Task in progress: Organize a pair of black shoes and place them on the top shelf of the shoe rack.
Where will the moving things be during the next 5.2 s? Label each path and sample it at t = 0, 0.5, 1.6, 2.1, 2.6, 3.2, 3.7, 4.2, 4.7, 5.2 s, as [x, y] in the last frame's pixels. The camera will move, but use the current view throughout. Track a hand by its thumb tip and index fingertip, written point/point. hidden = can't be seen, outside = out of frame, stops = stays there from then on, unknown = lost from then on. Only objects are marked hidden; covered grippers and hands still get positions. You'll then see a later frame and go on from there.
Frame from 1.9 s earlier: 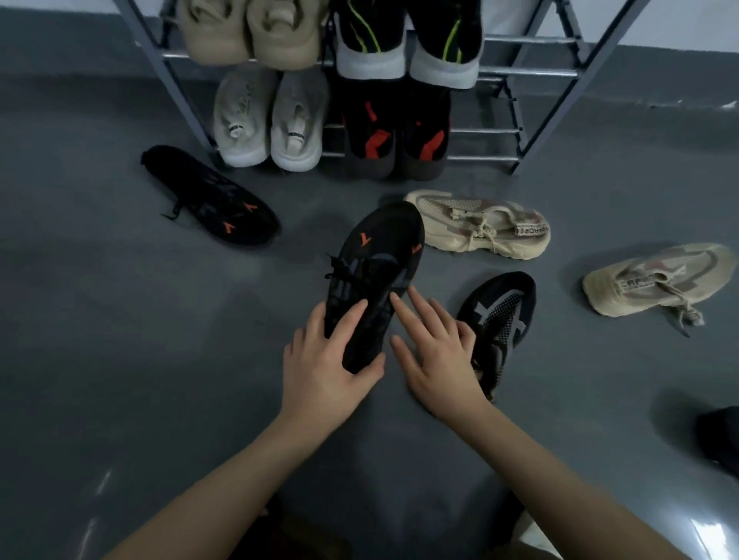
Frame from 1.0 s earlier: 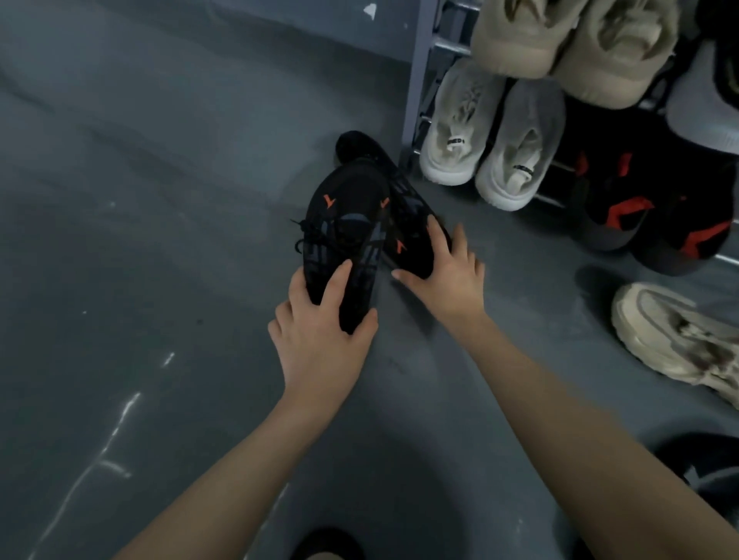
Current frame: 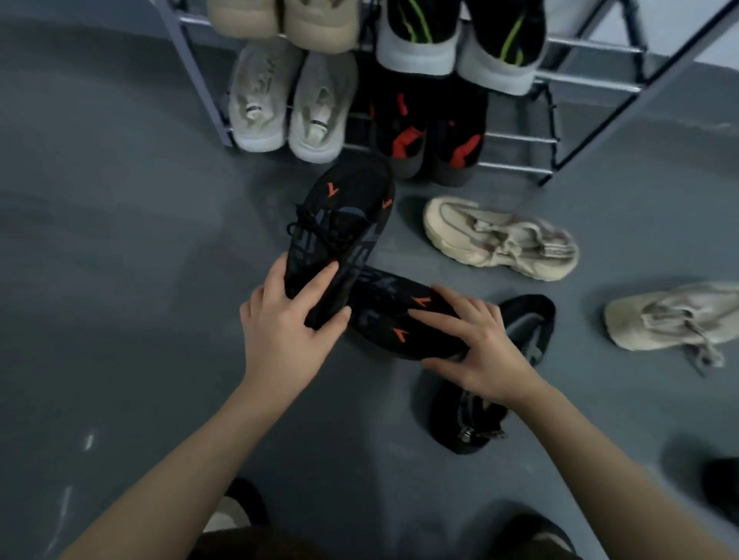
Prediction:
black shoe with orange marks: [336, 237] [399, 246] [385, 245] [376, 243] [344, 258] [337, 295] [331, 302] [329, 299] [357, 185] outside
black shoe with orange marks: [398, 314] [429, 324] [436, 316] [431, 303] [418, 319] [401, 337] [404, 338] [406, 333] [500, 226] outside
left hand: [348, 308]/[335, 263] [411, 306]/[398, 269] [362, 308]/[367, 276] [375, 298]/[371, 271] [350, 309]/[344, 283] [359, 385]/[342, 314] [340, 382]/[339, 330] [343, 371]/[339, 328] [384, 348]/[370, 254] unknown
right hand: [421, 359]/[408, 310] [442, 365]/[462, 296] [455, 329]/[505, 305] [418, 276]/[482, 263] [406, 298]/[454, 266] [364, 391]/[404, 332] [372, 423]/[381, 372] [378, 418]/[390, 358] [466, 374]/[495, 276] unknown

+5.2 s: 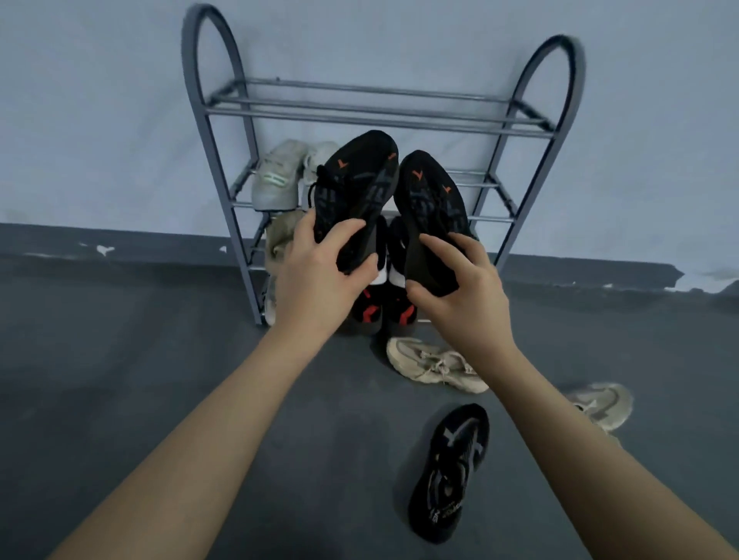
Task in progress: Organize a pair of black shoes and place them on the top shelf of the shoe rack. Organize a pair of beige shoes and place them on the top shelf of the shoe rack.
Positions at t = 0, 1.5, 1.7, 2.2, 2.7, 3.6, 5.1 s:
black shoe with orange marks: [353, 199] [382, 178] [381, 177] [378, 190] stops
black shoe with orange marks: [432, 219] [427, 184] stops
beige sneaker with lettered tongue: [436, 365] [436, 365] [436, 365] [436, 365] [436, 365] [438, 362] [463, 397]
beige sneaker with lettered tongue: [600, 408] [600, 408] [600, 408] [600, 408] [600, 408] [600, 408] [584, 415]
left hand: [373, 255]/[361, 218] [398, 206]/[395, 193] [393, 209]/[392, 188] [393, 220]/[390, 195] [430, 342]/[430, 321] [439, 365]/[441, 341] [499, 437]/[477, 382]
right hand: [412, 281]/[424, 233] [411, 211]/[419, 192] [408, 212]/[412, 192] [422, 232]/[427, 195] [461, 349]/[467, 329] [450, 384]/[454, 349] [524, 399]/[556, 392]

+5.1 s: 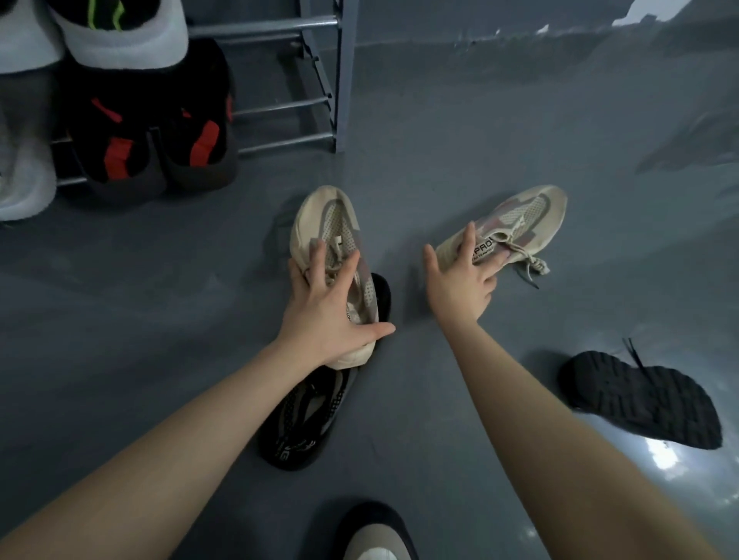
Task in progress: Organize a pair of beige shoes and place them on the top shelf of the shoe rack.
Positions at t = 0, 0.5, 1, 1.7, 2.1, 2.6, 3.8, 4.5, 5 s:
beige sneaker with lettered tongue: [334, 275] [328, 273] [305, 292] [238, 237] hidden hidden hidden hidden hidden
beige sneaker with lettered tongue: [503, 237] [451, 271] [431, 297] [400, 237] outside hidden hidden hidden hidden
left hand: [392, 327]/[353, 246] [365, 339]/[341, 267] [340, 362]/[318, 295] [278, 339]/[268, 270] unknown
right hand: [428, 248]/[472, 225] [398, 327]/[420, 283] [372, 351]/[408, 310] [355, 331]/[367, 266] [215, 236]/outside unknown

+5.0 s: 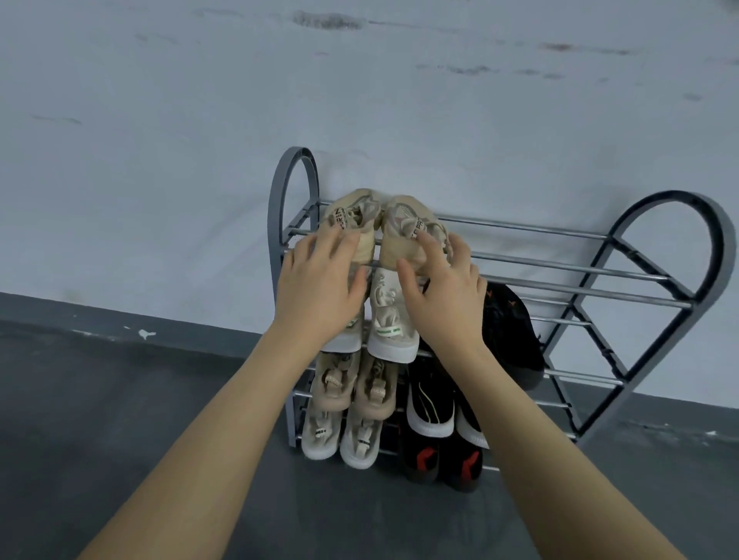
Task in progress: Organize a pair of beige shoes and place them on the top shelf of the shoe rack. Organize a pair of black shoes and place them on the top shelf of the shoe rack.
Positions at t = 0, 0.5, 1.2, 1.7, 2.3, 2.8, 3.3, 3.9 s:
left hand: [361, 268]/[354, 239] [524, 398]/[514, 348] outside outside outside outside outside outside
right hand: [400, 260]/[416, 230] [605, 420]/[601, 392] outside outside outside outside outside outside

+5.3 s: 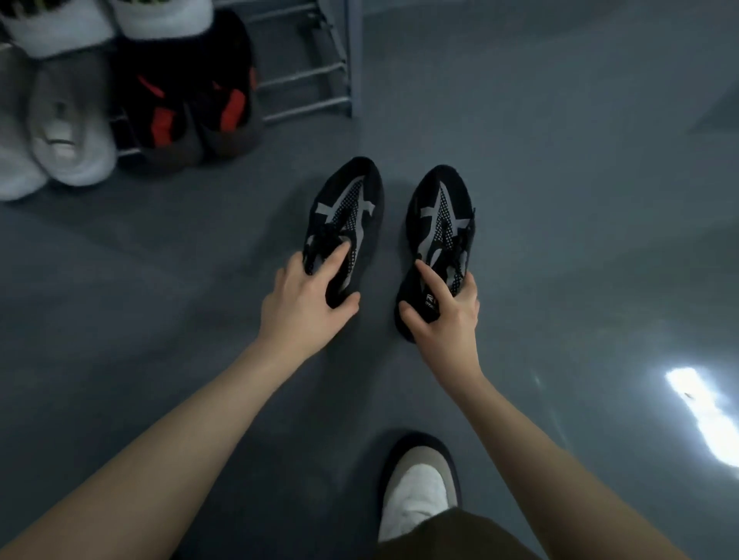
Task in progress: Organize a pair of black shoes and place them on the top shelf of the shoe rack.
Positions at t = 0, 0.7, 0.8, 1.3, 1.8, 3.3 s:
black sneaker with gray mesh: [343, 231] [176, 277] [187, 281] [198, 283] [97, 260] hidden
black sneaker with gray mesh: [438, 248] [252, 250] [260, 252] [266, 255] [214, 225] hidden
left hand: [357, 291]/[344, 233] [217, 322]/[184, 274] [233, 334]/[200, 286] [243, 352]/[216, 300] [155, 327]/[136, 267] unknown
right hand: [400, 299]/[417, 255] [247, 318]/[251, 275] [265, 319]/[257, 272] [266, 328]/[265, 282] [233, 299]/[227, 246] unknown

